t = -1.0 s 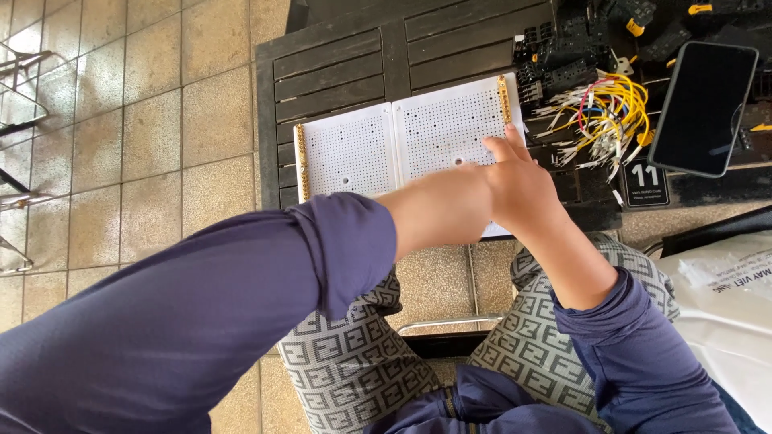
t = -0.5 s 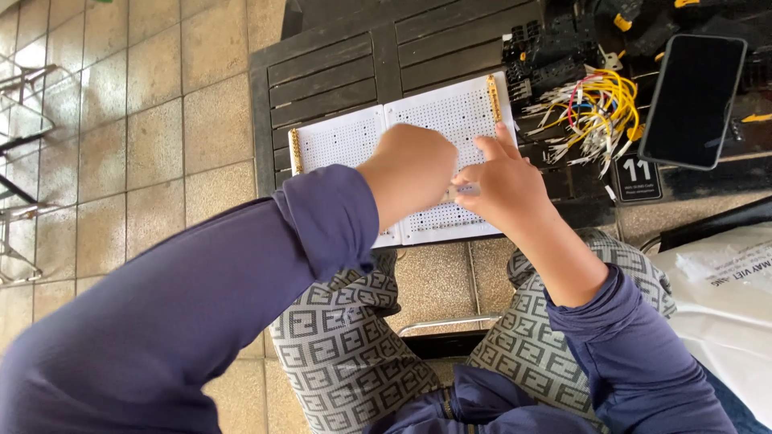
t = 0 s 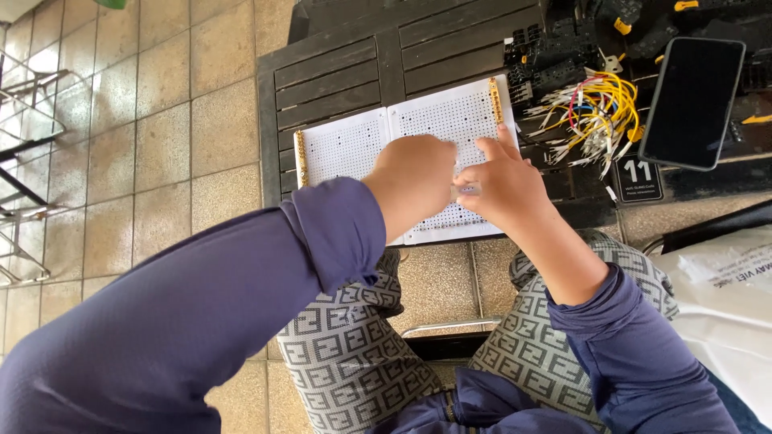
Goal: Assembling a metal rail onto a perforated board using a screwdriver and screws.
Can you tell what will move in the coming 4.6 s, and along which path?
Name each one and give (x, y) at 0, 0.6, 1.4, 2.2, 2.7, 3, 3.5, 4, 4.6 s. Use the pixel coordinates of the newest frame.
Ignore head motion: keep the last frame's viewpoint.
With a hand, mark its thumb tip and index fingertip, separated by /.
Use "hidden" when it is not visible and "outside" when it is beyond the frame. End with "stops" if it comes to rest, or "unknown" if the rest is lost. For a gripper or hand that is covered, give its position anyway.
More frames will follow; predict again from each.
orange and blue screwdriver: hidden hidden hidden hidden hidden hidden (358, 138) (300, 177) (309, 188)
slotted metal rail: (456, 192) hidden hidden hidden hidden hidden (407, 203) (412, 195) (403, 196)
left hand: (426, 178)/(428, 186) (451, 188)/(449, 191) (439, 187)/(449, 179) (429, 186)/(430, 198) (446, 187)/(427, 206) (448, 194)/(432, 204) (369, 146)/(363, 139) (325, 201)/(309, 200) (323, 218)/(311, 207)
right hand: (464, 197)/(464, 190) (469, 193)/(468, 169) (464, 198)/(467, 190) (465, 196)/(465, 191) (467, 187)/(473, 183) (471, 190)/(471, 182) (467, 203)/(465, 185) (371, 205)/(367, 187) (362, 209)/(369, 199)

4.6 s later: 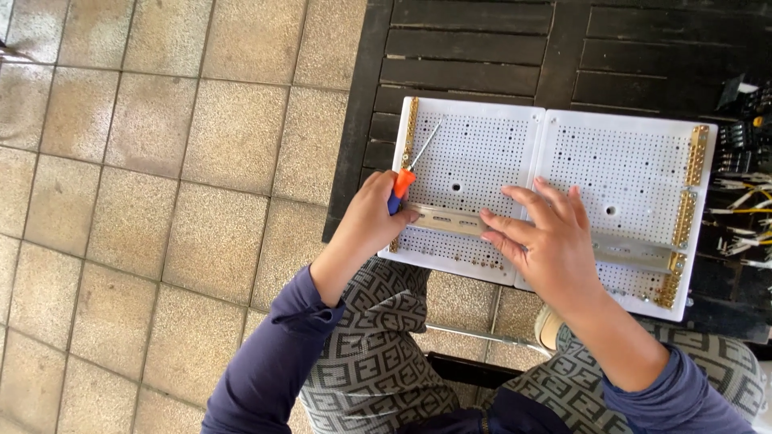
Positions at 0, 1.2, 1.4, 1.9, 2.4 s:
left hand: (413, 218)/(403, 200) (409, 214)/(403, 198) (407, 218)/(401, 199) (393, 228)/(401, 204) (398, 231)/(402, 206)

